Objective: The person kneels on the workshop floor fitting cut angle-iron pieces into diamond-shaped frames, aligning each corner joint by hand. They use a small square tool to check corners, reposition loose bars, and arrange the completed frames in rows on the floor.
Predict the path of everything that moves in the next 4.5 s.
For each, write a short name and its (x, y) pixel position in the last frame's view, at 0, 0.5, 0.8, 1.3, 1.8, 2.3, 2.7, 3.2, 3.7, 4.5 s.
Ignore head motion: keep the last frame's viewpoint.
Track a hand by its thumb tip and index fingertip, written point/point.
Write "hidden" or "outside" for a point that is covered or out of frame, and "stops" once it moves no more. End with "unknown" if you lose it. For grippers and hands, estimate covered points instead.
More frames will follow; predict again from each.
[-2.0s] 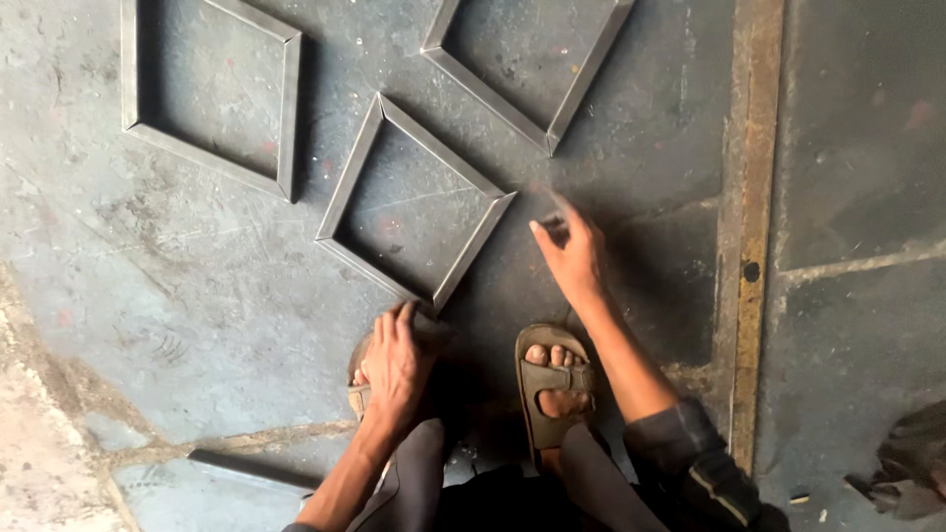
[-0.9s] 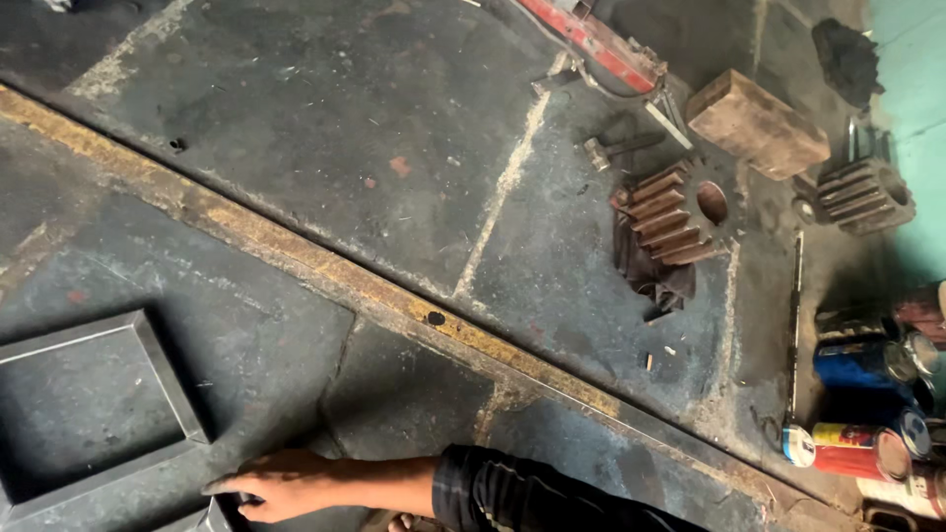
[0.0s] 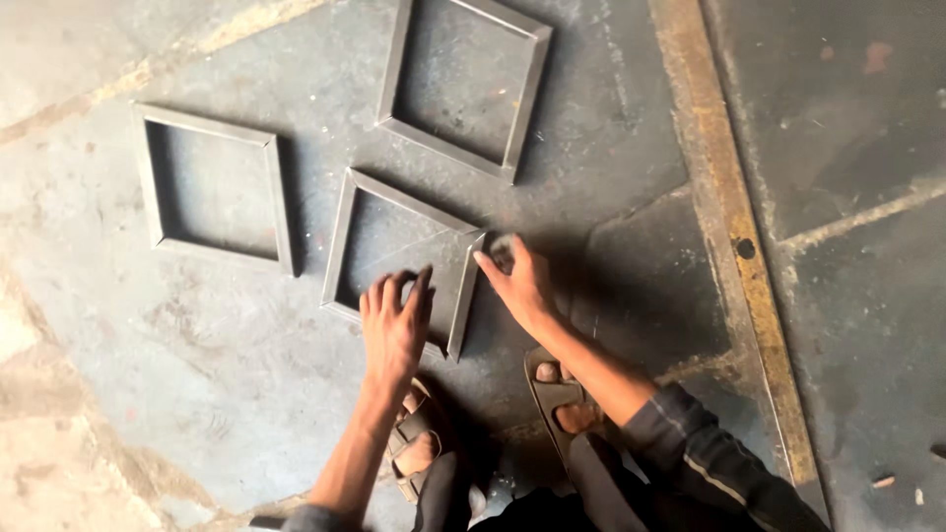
mitred steel square tube: (466, 296) (469, 294) (507, 299) (557, 321) (526, 330) (513, 301) (516, 295) (508, 295) (527, 302) (504, 307)
mitred steel square tube: (384, 331) (384, 331) (384, 331) (384, 331) (384, 331) (384, 331) (384, 331) (386, 332) (388, 366) (441, 400)
left hand: (429, 296)/(428, 267) (439, 231)/(456, 215) (444, 266)/(440, 245) (490, 373)/(500, 368) (520, 390)/(518, 405) (462, 384)/(459, 374) (484, 382)/(476, 388) (404, 316)/(404, 339) (380, 359)/(400, 376) (469, 393)/(468, 402)
right hand: (475, 256)/(491, 248) (460, 276)/(481, 279) (506, 292)/(513, 296) (597, 292)/(576, 312) (525, 368)/(527, 334) (526, 285)/(528, 287) (530, 275)/(540, 279) (499, 283)/(524, 303) (521, 290)/(544, 311) (484, 344)/(454, 323)

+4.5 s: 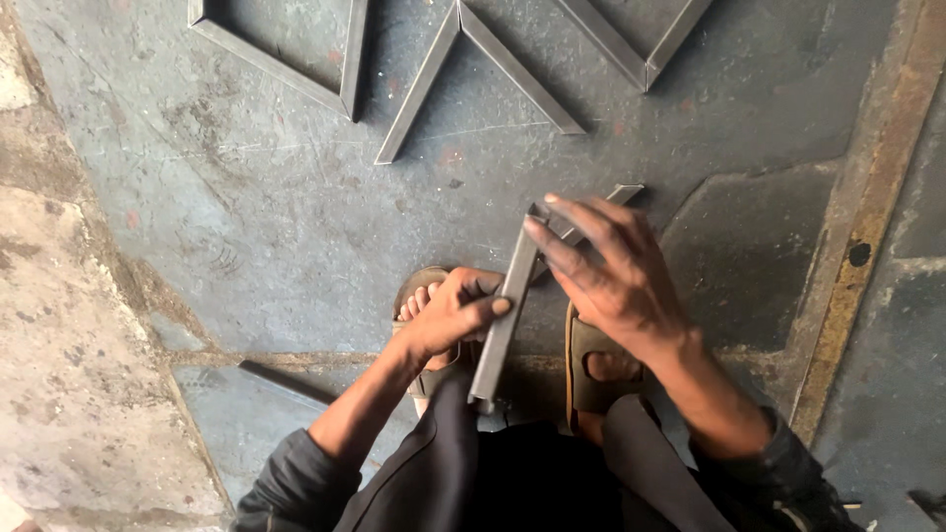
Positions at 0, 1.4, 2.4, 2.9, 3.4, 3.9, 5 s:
mitred steel square tube: (506, 307) (456, 204) (451, 205) (450, 212) (451, 216) (455, 223) (465, 209)
left hand: (504, 307)/(497, 315) (397, 178)/(386, 157) (390, 161)/(384, 158) (389, 162)/(385, 158) (396, 179)/(395, 175) (404, 196)/(398, 187) (485, 241)/(496, 223)
right hand: (549, 261)/(534, 228) (506, 237)/(526, 228) (511, 261)/(513, 222) (507, 268)/(508, 237) (516, 278)/(515, 247) (525, 285)/(521, 256) (567, 276)/(573, 250)

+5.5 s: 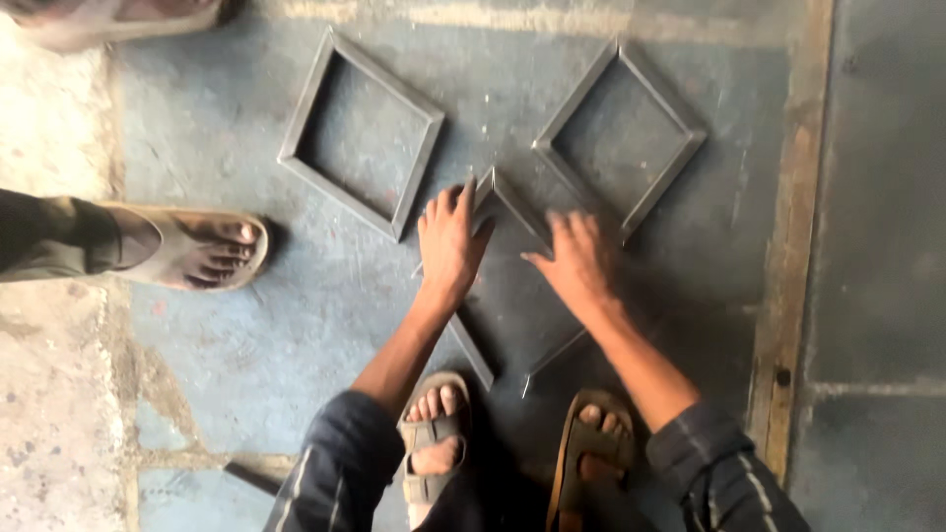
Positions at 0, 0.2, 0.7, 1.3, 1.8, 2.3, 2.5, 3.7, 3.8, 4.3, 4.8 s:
mitred steel square tube: (535, 223) (539, 235) (566, 294) (570, 316) (560, 319) (550, 334) (540, 324) (554, 334) (556, 339) (542, 337) (618, 286)
left hand: (489, 228)/(470, 181) (474, 239)/(462, 219) (521, 256)/(518, 255) (510, 282)/(515, 291) (506, 284)/(514, 286) (499, 310)/(499, 284) (500, 302)/(497, 287) (505, 322)/(499, 309) (504, 330)/(502, 315) (506, 316)/(496, 316) (470, 298)/(463, 295)
right hand: (536, 257)/(555, 224) (540, 266)/(554, 247) (562, 330)/(570, 299) (581, 336)/(592, 309) (561, 342)/(572, 320) (534, 356)/(547, 340) (531, 345)/(548, 328) (573, 358)/(588, 341) (572, 362)/(586, 341) (551, 357)/(563, 339) (607, 310)/(624, 297)

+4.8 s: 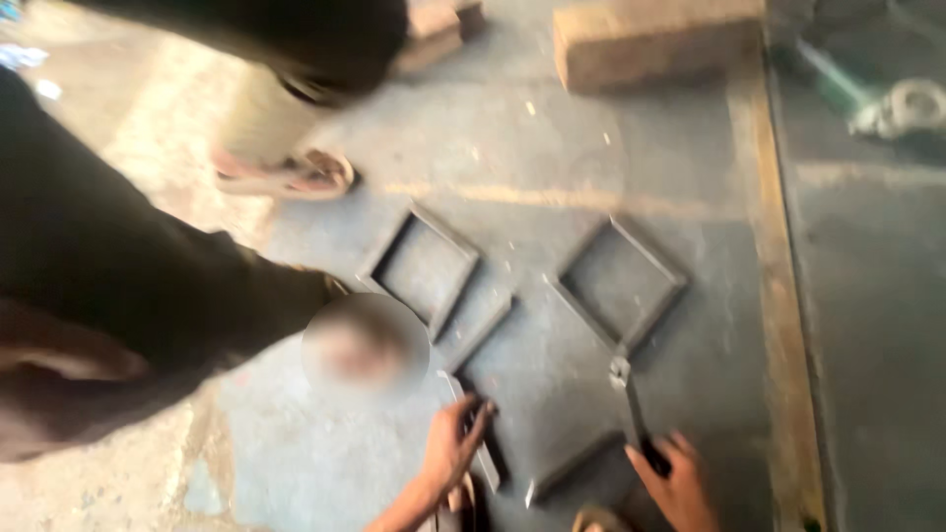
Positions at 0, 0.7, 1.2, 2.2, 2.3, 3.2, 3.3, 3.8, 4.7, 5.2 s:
mitred steel square tube: (633, 417) (575, 469) (578, 478) (581, 421) (563, 428) (597, 431) (637, 412) (558, 372) (545, 357) (617, 461)
left hand: (492, 410)/(486, 409) (536, 447)/(546, 409) (540, 468)/(551, 422) (506, 377)/(512, 358) (504, 384)/(518, 369) (504, 434)/(517, 443) (499, 416)/(502, 416) (508, 363)/(500, 322) (517, 368)/(511, 331) (516, 366)/(513, 328)
right hand: (629, 448)/(649, 438) (579, 522)/(584, 508) outside/(590, 512) (583, 461)/(588, 449) (571, 452)/(580, 431) (625, 421)/(627, 402) (634, 408)/(637, 393) (532, 362)/(543, 342) (535, 359)/(538, 335) (670, 466)/(675, 480)

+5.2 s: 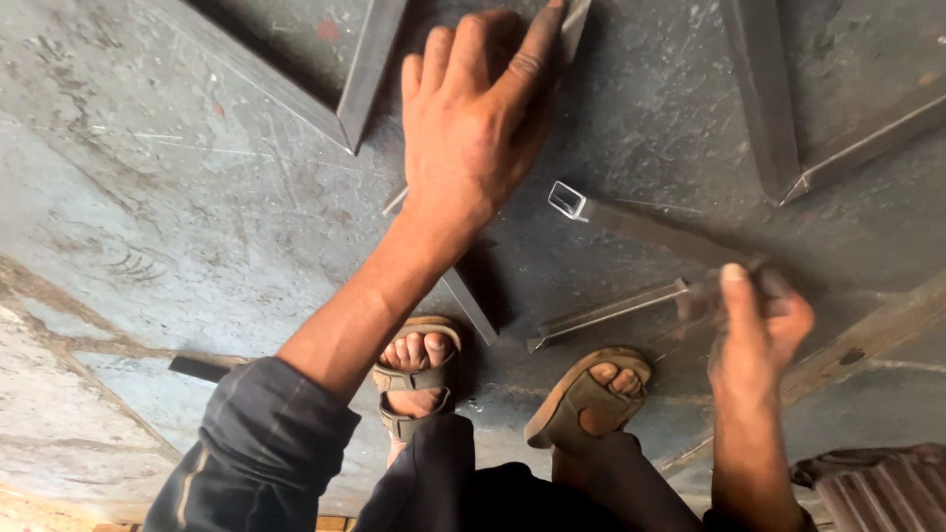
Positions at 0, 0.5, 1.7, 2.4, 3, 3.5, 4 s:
mitred steel square tube: (658, 236) (631, 229) (617, 98) (613, 94) (607, 98) (606, 97) (602, 89)
left hand: (537, 94)/(551, 9) (530, 94)/(549, 6) (548, 99)/(573, 6) (551, 92)/(568, 10) (541, 94)/(550, 41) (542, 88)/(547, 39) (545, 81)/(543, 27)
right hand: (740, 272)/(734, 285) (619, 249)/(637, 207) (601, 115)/(623, 62) (591, 121)/(617, 37) (595, 126)/(608, 44) (594, 126)/(603, 44) (593, 121)/(603, 35)

